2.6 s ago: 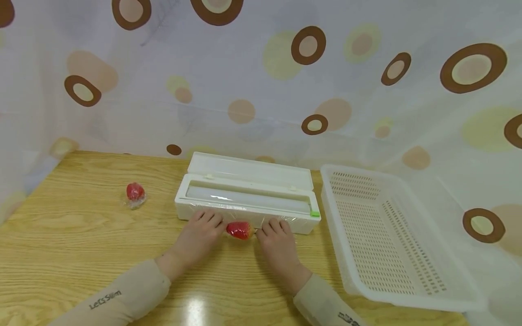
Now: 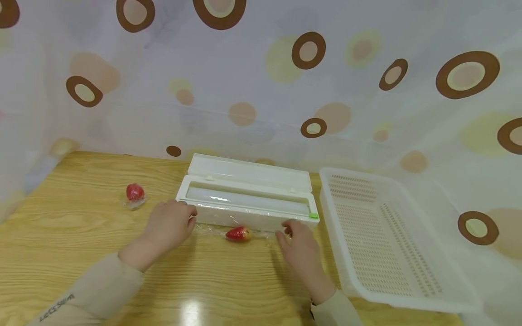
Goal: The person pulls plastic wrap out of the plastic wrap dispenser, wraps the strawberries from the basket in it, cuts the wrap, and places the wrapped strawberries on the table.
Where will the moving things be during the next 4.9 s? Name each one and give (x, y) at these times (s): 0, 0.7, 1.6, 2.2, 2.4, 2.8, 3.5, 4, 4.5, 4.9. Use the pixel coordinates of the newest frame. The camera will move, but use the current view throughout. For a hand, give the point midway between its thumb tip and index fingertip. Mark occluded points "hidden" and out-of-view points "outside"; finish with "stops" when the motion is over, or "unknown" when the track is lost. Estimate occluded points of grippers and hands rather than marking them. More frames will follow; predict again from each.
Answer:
green cutter slider: (313, 216) (313, 216) (313, 216) (313, 215) (312, 214) (309, 212) (252, 205) (214, 199) (190, 197) (183, 197)
left hand: (203, 217) (213, 220) (307, 211) (316, 214) (316, 213) (312, 212) (259, 203) (223, 199) (198, 196) (191, 196)
right hand: (284, 227) (306, 230) (309, 227) stops

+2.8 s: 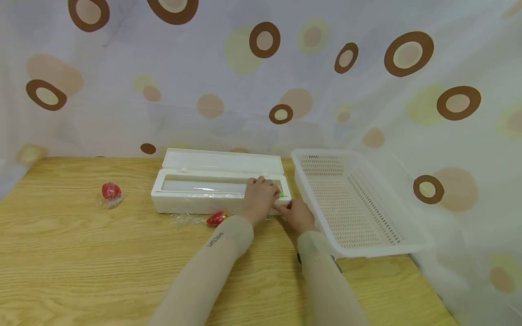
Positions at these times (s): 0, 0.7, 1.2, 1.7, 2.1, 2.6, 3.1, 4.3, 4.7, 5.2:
red strawberry in clear plastic wrap: (217, 218) (217, 218) (217, 218) (217, 218) (217, 218) (217, 218) (217, 218) (202, 212) (215, 213) (216, 209)
green cutter slider: (281, 194) (227, 191) (189, 189) (165, 190) (158, 190) stops
left hand: (284, 193) (233, 190) (198, 189) (174, 189) (167, 189) (201, 201) (210, 207) (200, 209) (212, 206) (220, 192)
right hand: (282, 207) (281, 208) (282, 207) (282, 207) (282, 207) (282, 211) (280, 208) (271, 217) (233, 208) (227, 215)

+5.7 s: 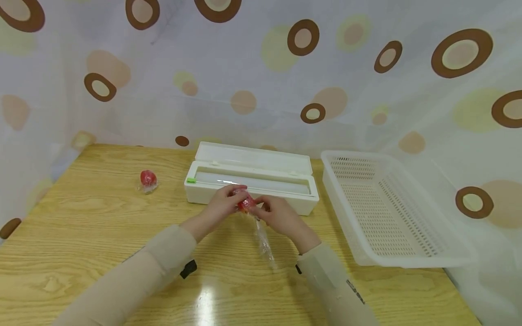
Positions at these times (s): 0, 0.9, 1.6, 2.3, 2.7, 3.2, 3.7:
red strawberry in clear plastic wrap: (245, 202) (255, 202) (257, 206) (250, 198) (246, 193) (172, 170) hidden
left hand: (253, 188) (257, 191) (262, 201) (258, 193) (251, 188) (179, 167) unknown
right hand: (256, 207) (274, 187) (270, 190) (260, 190) (257, 189) (253, 191) unknown

